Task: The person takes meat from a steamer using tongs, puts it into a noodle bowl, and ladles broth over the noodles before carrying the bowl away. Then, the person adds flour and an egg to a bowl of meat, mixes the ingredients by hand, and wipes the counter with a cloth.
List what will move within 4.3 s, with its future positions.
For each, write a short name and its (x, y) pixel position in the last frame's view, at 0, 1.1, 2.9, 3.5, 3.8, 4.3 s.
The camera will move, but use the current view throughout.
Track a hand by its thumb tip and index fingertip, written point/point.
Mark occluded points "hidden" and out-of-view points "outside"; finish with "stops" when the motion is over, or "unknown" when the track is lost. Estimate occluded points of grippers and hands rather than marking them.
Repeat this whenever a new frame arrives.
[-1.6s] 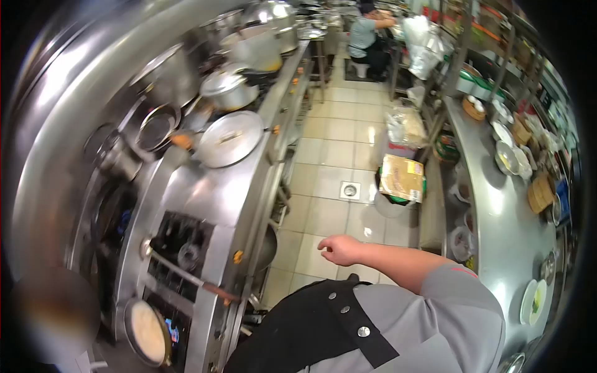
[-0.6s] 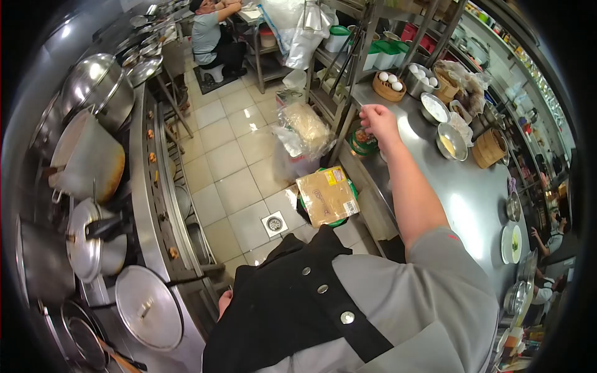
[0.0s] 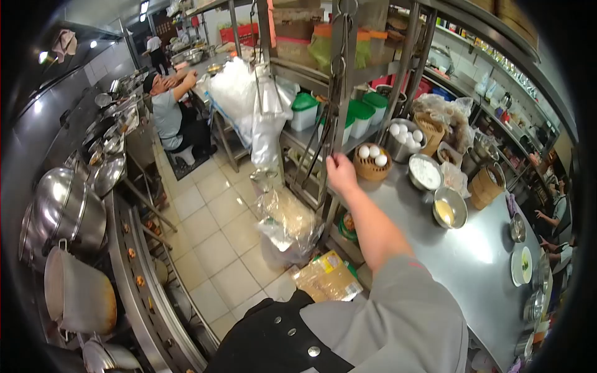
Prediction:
long metal tongs: (334, 126) (348, 167) (118, 136) (112, 132) (113, 121) (102, 126)
left hand: (232, 340)/(229, 342) (242, 228)/(240, 229) (42, 174)/(41, 184) (132, 227)/(140, 235) (140, 231)/(147, 236) (135, 229)/(141, 230)
right hand: (327, 158)/(331, 159) (359, 176)/(362, 176) (111, 117)/(115, 123) (105, 121)/(110, 124) (107, 114)/(111, 116) (95, 118)/(101, 119)

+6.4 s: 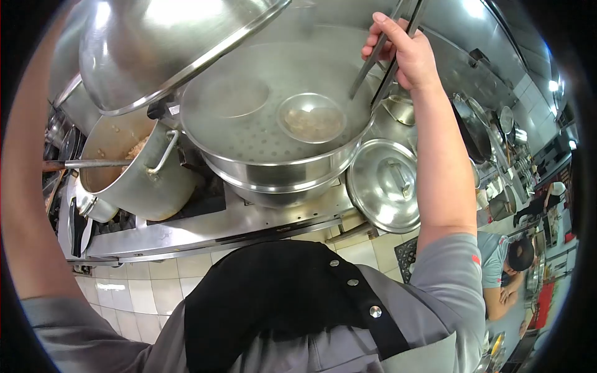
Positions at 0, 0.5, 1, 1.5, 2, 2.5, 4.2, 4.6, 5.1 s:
long metal tongs: hidden hidden hidden (518, 121) (517, 132) (513, 128) hidden hidden (14, 233)
domed steel steamer lid: hidden hidden hidden (290, 59) (286, 85) (295, 88) (247, 86) hidden hidden
small steel bowl: (312, 117) (336, 115) (370, 112) (419, 112) (429, 129) (427, 130) hidden (28, 228) (32, 273)
cooked meat slices: (312, 122) (336, 120) (370, 117) (417, 116) (429, 134) (426, 134) hidden (27, 222) (33, 269)

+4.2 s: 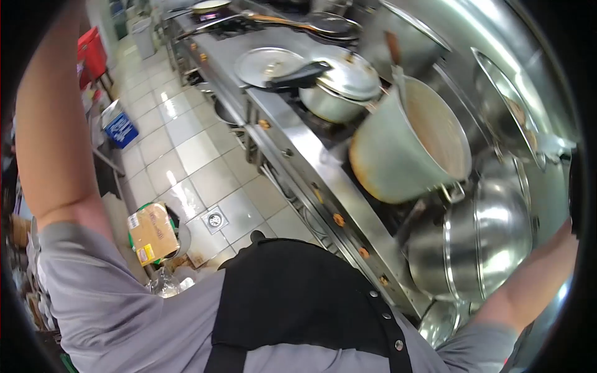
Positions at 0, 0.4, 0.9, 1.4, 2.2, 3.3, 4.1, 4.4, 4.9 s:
long metal tongs: hidden outside outside outside outside outside (127, 9) (133, 15) (54, 68)
small steel bowl: hidden outside (180, 17) (144, 27) outside outside (146, 15) (146, 13) (68, 70)
cooked meat slices: hidden outside (192, 17) (154, 34) (196, 3) outside (146, 19) (148, 20) (69, 67)

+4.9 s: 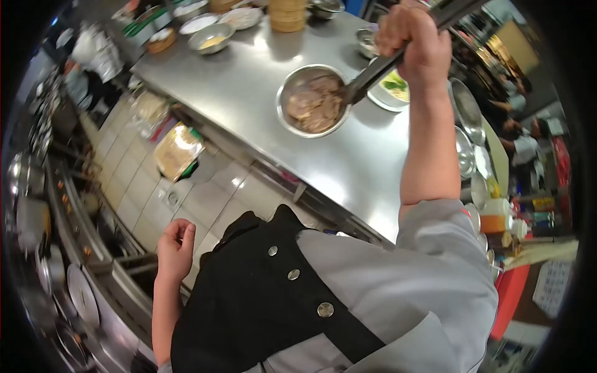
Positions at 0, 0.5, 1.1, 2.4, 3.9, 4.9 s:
long metal tongs: (401, 51) (444, 22) outside (401, 1) outside (500, 177)
small steel bowl: (313, 101) (413, 61) (393, 37) (411, 44) (394, 30) (417, 122)
cooked meat slices: (314, 104) (421, 89) (413, 80) (394, 81) stops
left hand: (191, 226)/(190, 230) (215, 139)/(215, 144) (251, 93)/(250, 96) (260, 98)/(256, 98) (290, 69)/(288, 70) (343, 76)/(341, 80)
right hand: (408, 2)/(405, 34) (429, 3)/(431, 19) outside/(401, 7) (391, 3)/(400, 9) outside/(421, 8) (541, 175)/(525, 190)

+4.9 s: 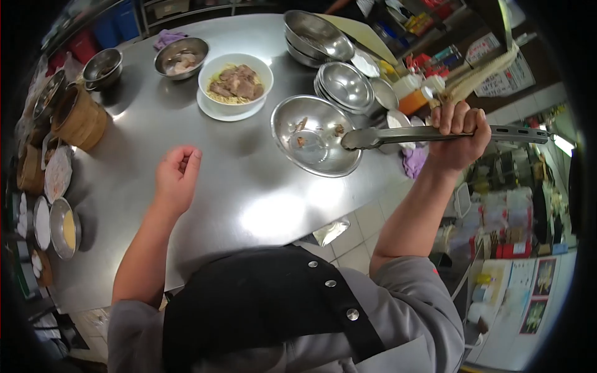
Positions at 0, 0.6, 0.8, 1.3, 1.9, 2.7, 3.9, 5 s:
long metal tongs: (438, 134) (482, 259) (488, 287) (482, 316) (490, 246) (127, 368) hidden hidden
small steel bowl: (316, 135) (434, 225) (463, 258) (442, 318) hidden hidden hidden hidden
left hand: (199, 153)/(200, 158) (309, 215)/(301, 213) (317, 210)/(305, 203) (320, 199)/(300, 199) (321, 201)/(311, 204) outside outside (379, 331)/(379, 326)
right hand: (483, 114)/(470, 135) (504, 257)/(496, 261) (505, 287)/(499, 287) (485, 310)/(480, 317) (492, 241)/(492, 240) (122, 372)/(131, 368) (54, 338)/(53, 332) outside

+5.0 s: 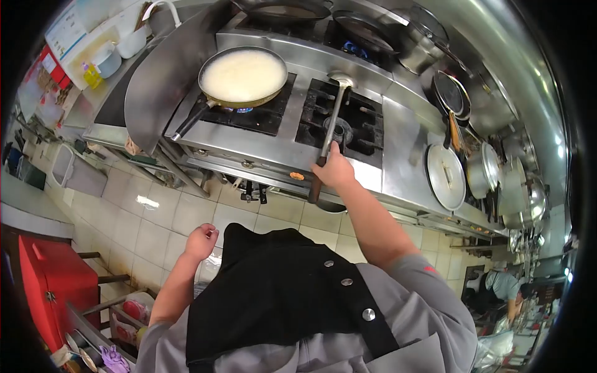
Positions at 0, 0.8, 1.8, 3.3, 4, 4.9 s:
long steel ladle with wooden handle: (330, 133) (311, 82) (214, 94) (132, 62) (139, 77) (120, 54)
left hand: (217, 233)/(213, 231) (191, 203)/(188, 204) (166, 195)/(165, 195) (115, 65)/(123, 52) (69, 82)/(72, 76) (184, 32)/(189, 26)
right hand: (318, 167)/(338, 147) (316, 105)/(318, 95) (215, 96)/(217, 105) (101, 75)/(113, 75) (115, 79)/(125, 83) (126, 69)/(125, 74)

